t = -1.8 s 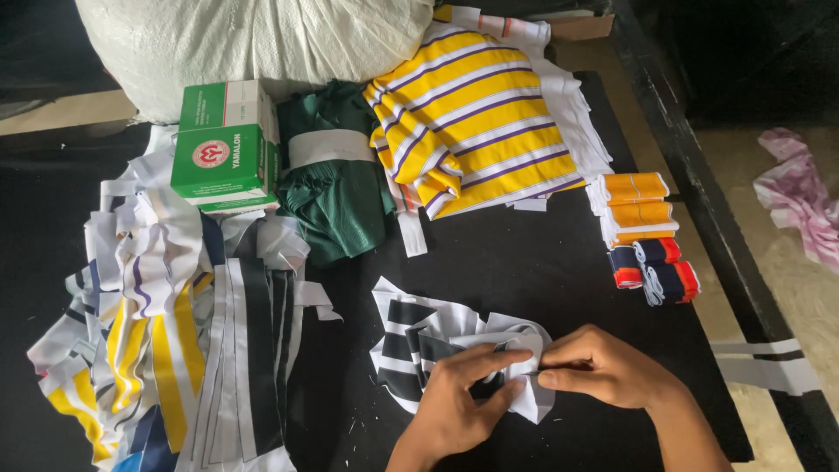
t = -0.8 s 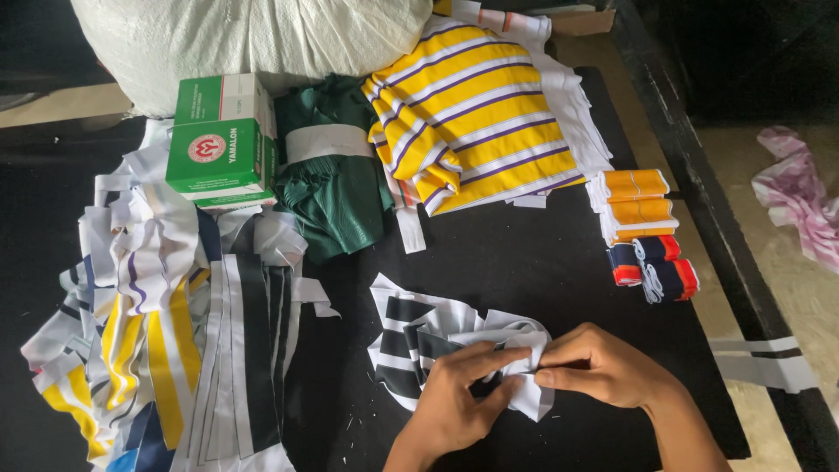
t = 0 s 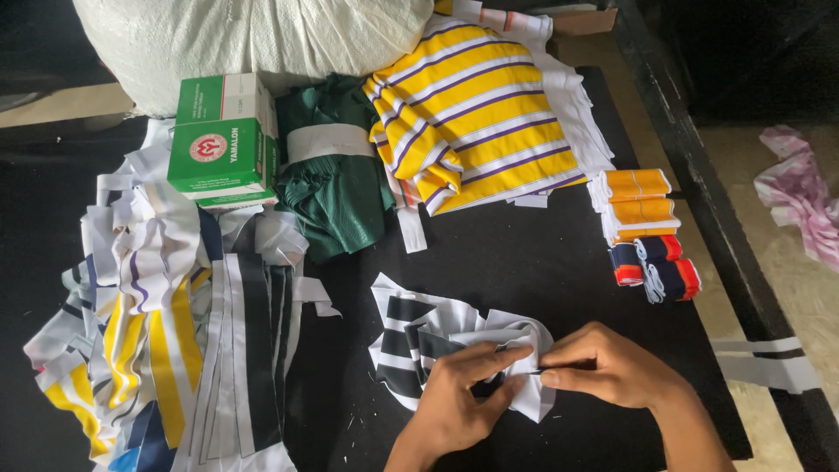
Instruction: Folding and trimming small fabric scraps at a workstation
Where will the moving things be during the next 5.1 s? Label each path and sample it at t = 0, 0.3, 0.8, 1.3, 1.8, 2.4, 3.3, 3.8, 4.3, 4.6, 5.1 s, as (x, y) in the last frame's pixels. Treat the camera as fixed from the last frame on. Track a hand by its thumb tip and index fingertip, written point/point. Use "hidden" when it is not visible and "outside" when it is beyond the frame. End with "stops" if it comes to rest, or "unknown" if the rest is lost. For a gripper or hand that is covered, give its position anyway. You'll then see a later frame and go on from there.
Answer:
small red thread snips: (564, 367) (561, 366) (563, 368) (564, 370) (561, 371) (566, 370) (574, 373) (561, 360) (589, 366) (595, 387) (591, 393)
left hand: (523, 383)/(531, 349) (524, 382)/(532, 349) (527, 386)/(535, 351) (531, 389)/(536, 350) (529, 389)/(538, 351) (530, 389)/(537, 348) (512, 398)/(533, 346) (514, 377)/(521, 334) (514, 389)/(523, 386) (515, 383)/(533, 360) (503, 378)/(530, 388)
right hand: (539, 381)/(568, 394) (532, 380)/(570, 388) (535, 383)/(579, 387) (535, 383)/(581, 388) (531, 385)/(560, 397) (536, 385)/(567, 396) (554, 388)/(536, 394) (531, 377)/(541, 382) (568, 384)/(581, 391) (573, 415)/(582, 414) (569, 427)/(578, 424)

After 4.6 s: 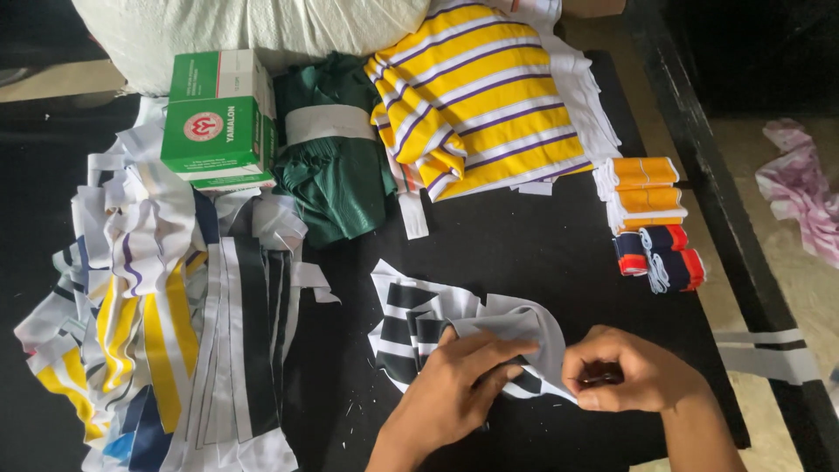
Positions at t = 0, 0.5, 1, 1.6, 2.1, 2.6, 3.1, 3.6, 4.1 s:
small red thread snips: (599, 376) (595, 382) (589, 367) (581, 357) (581, 352) (571, 368) (566, 360) stops
left hand: (518, 371)/(537, 348) (506, 366)/(534, 376) (523, 370)/(534, 369) (533, 374)/(533, 351) stops
right hand: (576, 404)/(585, 402) (573, 415)/(580, 413) (567, 396)/(573, 396) (550, 376)/(565, 381) (569, 370)/(543, 354) (548, 386)/(543, 379) (547, 374)/(539, 369) stops

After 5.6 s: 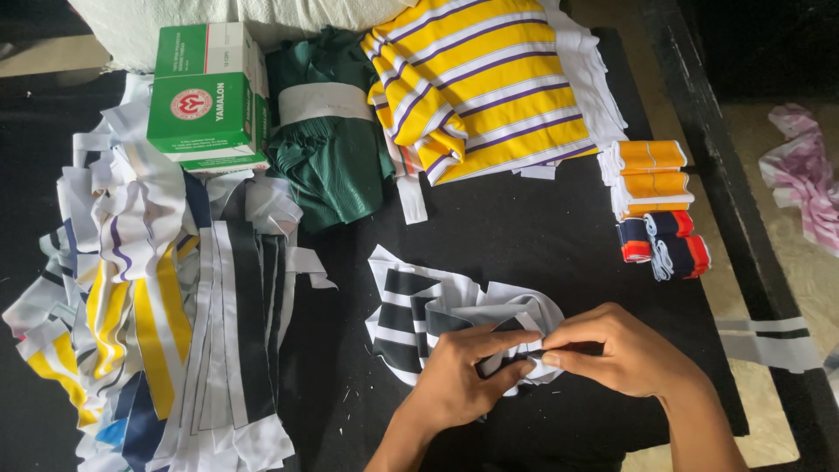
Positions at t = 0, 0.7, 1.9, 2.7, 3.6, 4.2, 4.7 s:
small red thread snips: (568, 349) (565, 349) (585, 318) (603, 335) (583, 309) (572, 340) (564, 339)
left hand: (532, 368)/(537, 335) (531, 369)/(538, 334) (524, 362)/(539, 336) (506, 351)/(488, 344) (516, 347)/(520, 337) (510, 340)/(522, 321) (523, 348)/(529, 330)
right hand: (543, 361)/(541, 364) (539, 360)/(550, 367) (551, 336)/(526, 308) (576, 356)/(579, 357) (554, 319)/(545, 318) (553, 353)/(529, 333) (547, 345)/(531, 341)

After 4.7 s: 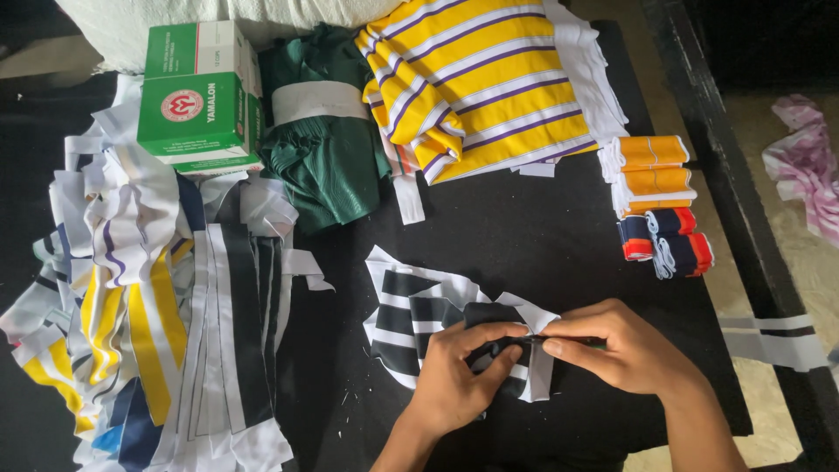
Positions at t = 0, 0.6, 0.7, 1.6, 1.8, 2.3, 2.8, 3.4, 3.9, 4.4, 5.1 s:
right hand: (547, 347)/(531, 342) (544, 344)/(540, 353) (543, 345)/(537, 351) (542, 345)/(539, 350) (542, 344)/(543, 355) (541, 344)/(547, 359) (542, 345)/(557, 361) (542, 347)/(548, 360) (541, 345)/(558, 364) stops

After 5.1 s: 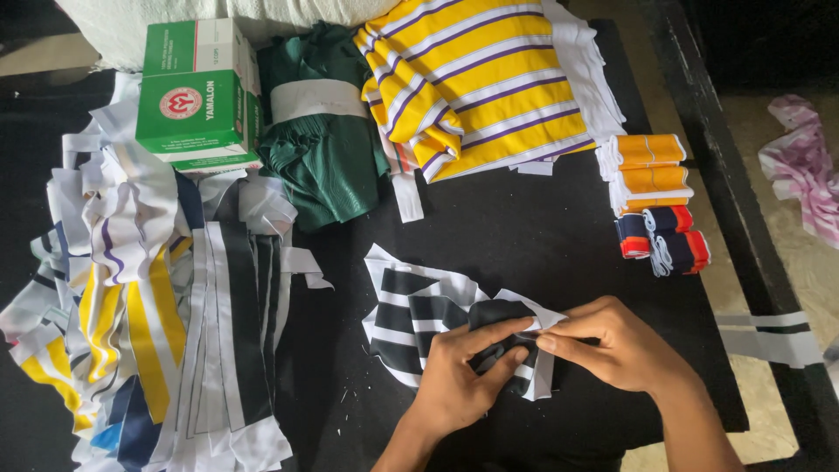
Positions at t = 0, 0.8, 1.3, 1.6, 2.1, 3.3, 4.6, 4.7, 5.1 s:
small red thread snips: (566, 338) (581, 298) (594, 297) (586, 301) (586, 294) (563, 334) stops
left hand: (527, 353)/(532, 322) (519, 349)/(525, 327) (519, 352)/(525, 339) (513, 337)/(514, 334) (508, 338)/(515, 325) (517, 342)/(519, 323) stops
right hand: (541, 343)/(553, 361) (541, 310)/(537, 299) (557, 305)/(551, 300) (550, 310)/(543, 305) (550, 300)/(545, 296) (538, 338)/(521, 326) stops

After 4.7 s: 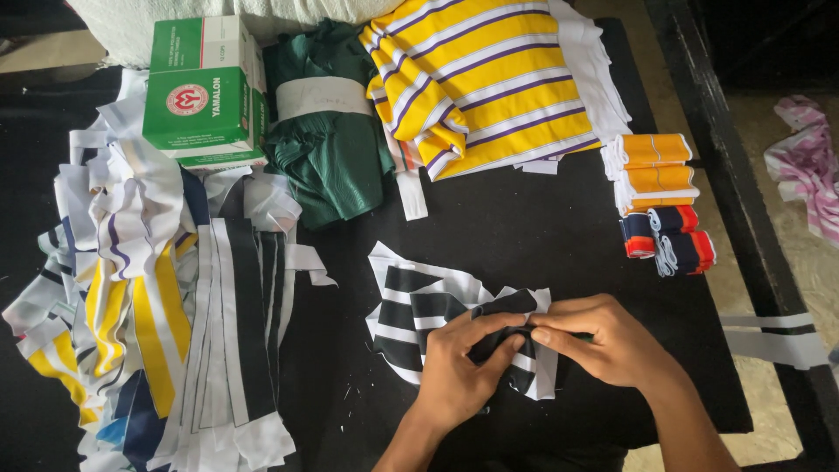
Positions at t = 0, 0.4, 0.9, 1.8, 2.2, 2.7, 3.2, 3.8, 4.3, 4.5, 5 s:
left hand: (523, 340)/(522, 317) (521, 340)/(522, 315) (523, 340)/(524, 315) (528, 347)/(528, 317) (529, 351)/(530, 317) (529, 352)/(528, 316) (531, 355)/(532, 319) (532, 356)/(532, 317) (533, 362)/(535, 320) stops
right hand: (536, 335)/(520, 325) (539, 335)/(522, 322) (540, 335)/(523, 319) (538, 337)/(519, 329) (537, 340)/(522, 337) (536, 340)/(527, 348) (532, 342)/(532, 353) (537, 344)/(534, 357) (538, 345)/(544, 362) (535, 348)/(538, 363) (538, 349)/(537, 361)

